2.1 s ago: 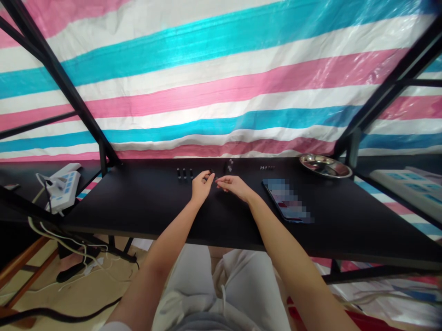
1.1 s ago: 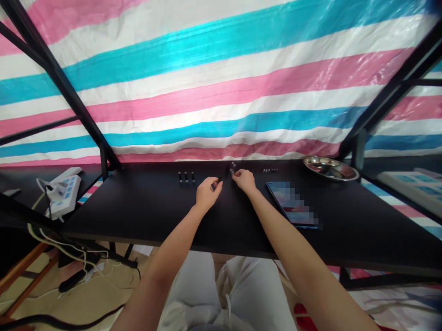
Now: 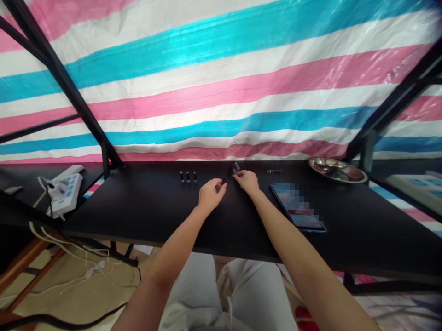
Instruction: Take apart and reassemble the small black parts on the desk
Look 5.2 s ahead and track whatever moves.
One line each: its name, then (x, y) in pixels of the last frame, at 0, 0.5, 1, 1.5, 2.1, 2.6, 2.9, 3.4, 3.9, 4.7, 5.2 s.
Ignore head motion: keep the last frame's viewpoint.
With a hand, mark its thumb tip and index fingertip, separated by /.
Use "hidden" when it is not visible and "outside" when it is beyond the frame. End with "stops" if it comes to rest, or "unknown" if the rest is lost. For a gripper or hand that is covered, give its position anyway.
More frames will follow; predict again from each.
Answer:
small black cap: (221, 185) (221, 183) (230, 172) stops
small black cap: (195, 176) (195, 176) (195, 176) (195, 176) (196, 174) (207, 182) (209, 183) (210, 182) (205, 180) (209, 183) (220, 184)
small grey insert: (195, 180) (195, 180) (195, 180) (195, 180) (205, 183) (213, 186) (217, 185) (221, 183) (221, 182) (237, 178) (239, 179)
left hand: (224, 185)/(224, 183) (225, 185)/(224, 184) (232, 176)/(230, 176) (232, 179)/(228, 177) (198, 178)/(196, 169) (211, 181)/(211, 180) (217, 182)/(215, 184) (218, 182)/(217, 180) (213, 178)/(209, 178) (216, 181)/(212, 180) (227, 185)/(225, 184)
right hand: (234, 176)/(236, 177) (235, 179)/(238, 178) (238, 184)/(238, 183) (238, 184)/(237, 184) (231, 185)/(231, 187) (226, 187)/(226, 187) (221, 190)/(220, 189) (222, 185)/(222, 185) (226, 186)/(223, 184) (237, 179)/(238, 181) (237, 182)/(240, 182)

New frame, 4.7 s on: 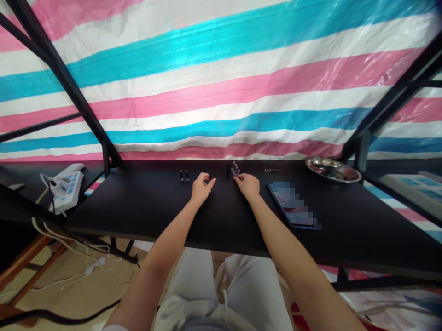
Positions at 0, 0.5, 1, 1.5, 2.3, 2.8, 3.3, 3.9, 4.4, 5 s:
small black cap: (207, 181) (218, 182) (229, 177) (229, 172) (229, 172) hidden hidden hidden hidden hidden
small black cap: (187, 174) (187, 174) (187, 174) (187, 174) (196, 178) (208, 180) (206, 182) (203, 179) (207, 180) (210, 182)
small grey insert: (187, 179) (187, 179) (187, 179) (187, 179) (202, 181) (214, 183) (217, 180) (218, 180) (236, 178) (236, 177)
left hand: (214, 179)/(210, 178) (225, 183)/(223, 182) (232, 178)/(230, 179) (222, 186)/(219, 185) (198, 179)/(199, 175) (215, 182)/(211, 177) (214, 179)/(213, 178) (210, 175)/(207, 177) (213, 179)/(210, 178) (216, 182)/(214, 180)
right hand: (235, 177)/(236, 179) (235, 180)/(237, 181) (237, 180)/(238, 184) (236, 179)/(236, 184) (226, 181)/(229, 187) (219, 185)/(216, 184) (219, 183)/(218, 182) (220, 184)/(217, 181) (237, 182)/(235, 180) (235, 180)/(237, 182)

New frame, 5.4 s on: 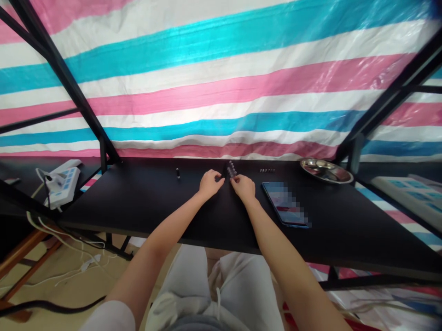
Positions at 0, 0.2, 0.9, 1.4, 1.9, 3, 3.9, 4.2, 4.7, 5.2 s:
small black cap: (178, 172) (178, 172) (178, 172) (178, 172) (177, 172) (205, 179) (220, 180) stops
small grey insert: (178, 177) (178, 177) (178, 177) hidden hidden (211, 180) (234, 181) stops
left hand: (223, 179)/(222, 179) (226, 178)/(225, 178) (224, 184)/(220, 181) (187, 172)/(168, 171) (189, 173)/(178, 168) (211, 178)/(212, 177) (225, 184)/(224, 181) (227, 182)/(226, 180) (224, 186)/(221, 178) (222, 184)/(224, 182)
right hand: (232, 179)/(233, 181) (231, 179)/(234, 180) (233, 181)/(235, 186) (226, 181)/(230, 190) (226, 180)/(230, 190) (214, 184)/(213, 184) (234, 182)/(235, 183) stops

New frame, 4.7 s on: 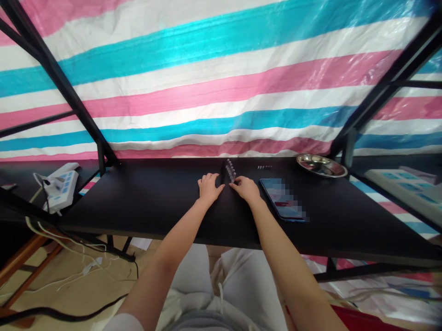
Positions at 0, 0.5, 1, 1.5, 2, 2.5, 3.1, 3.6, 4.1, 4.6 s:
small black cap: (223, 177) (221, 179) (217, 175) (217, 176) (218, 179) (217, 181) (167, 174) stops
small grey insert: (233, 179) (233, 179) (227, 180) (226, 180) (225, 179) (224, 181) hidden hidden (169, 179) (169, 179)
left hand: (223, 185)/(220, 177) (221, 182)/(222, 181) (217, 176)/(218, 174) (219, 175)/(219, 174) (221, 179)/(223, 178) (224, 181)/(221, 183) (170, 177)/(169, 178) (171, 178)/(165, 176) (219, 185)/(220, 171) (217, 181)/(217, 180)
right hand: (231, 184)/(235, 182) (231, 182)/(234, 182) (226, 185)/(227, 185) (226, 185)/(226, 186) (224, 183)/(226, 185) (224, 182)/(225, 186) (225, 180)/(223, 179) (238, 180)/(238, 179) (231, 179)/(233, 179) (231, 179)/(232, 180)

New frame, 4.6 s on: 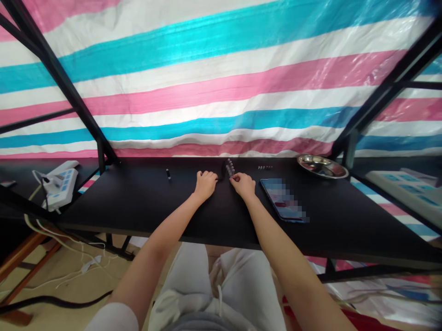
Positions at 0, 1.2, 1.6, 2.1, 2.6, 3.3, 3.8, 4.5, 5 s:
small black cap: hidden (214, 177) (217, 177) (216, 178) (211, 180) (184, 172) (174, 172) stops
small grey insert: (232, 176) (223, 180) (223, 180) (223, 181) (217, 182) hidden hidden hidden (174, 178)
left hand: (217, 180)/(217, 180) (211, 178)/(212, 177) (212, 180)/(217, 174) (214, 183)/(219, 174) (216, 183)/(214, 182) (187, 176)/(186, 176) (176, 177)/(175, 178) (176, 179)/(175, 180) (216, 185)/(221, 171)
right hand: (231, 179)/(232, 180) (224, 184)/(225, 186) (223, 185)/(224, 187) (224, 184)/(225, 185) (218, 185)/(219, 187) (215, 188)/(212, 181) (217, 187)/(214, 185) (222, 185)/(223, 187) (230, 183)/(229, 179)

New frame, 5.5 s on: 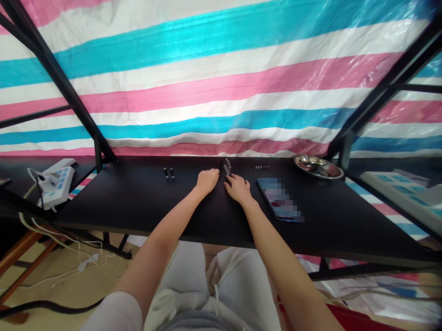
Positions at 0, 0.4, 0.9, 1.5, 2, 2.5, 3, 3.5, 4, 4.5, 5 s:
small black cap: (220, 171) (204, 176) (197, 176) (200, 176) (200, 176) (203, 179) (208, 178) (202, 175) (176, 171) stops
small grey insert: (228, 172) (227, 173) (216, 173) (215, 176) (216, 175) (213, 178) (212, 180) hidden hidden hidden (177, 176)
left hand: (218, 175)/(218, 174) (207, 178)/(206, 175) (202, 175)/(200, 175) (203, 176)/(202, 175) (203, 177)/(203, 177) (209, 178)/(207, 178) (214, 182)/(212, 179) (205, 180)/(204, 179) (179, 175)/(178, 175) (179, 176)/(178, 177) (200, 179)/(199, 176)
right hand: (226, 182)/(225, 176) (224, 182)/(224, 175) (217, 186)/(214, 180) (222, 177)/(222, 177) (224, 175)/(224, 176) (219, 176)/(221, 177) (215, 178)/(216, 180) (214, 180)/(214, 180) (214, 181)/(215, 182) (218, 182)/(219, 183) (224, 181)/(224, 176)

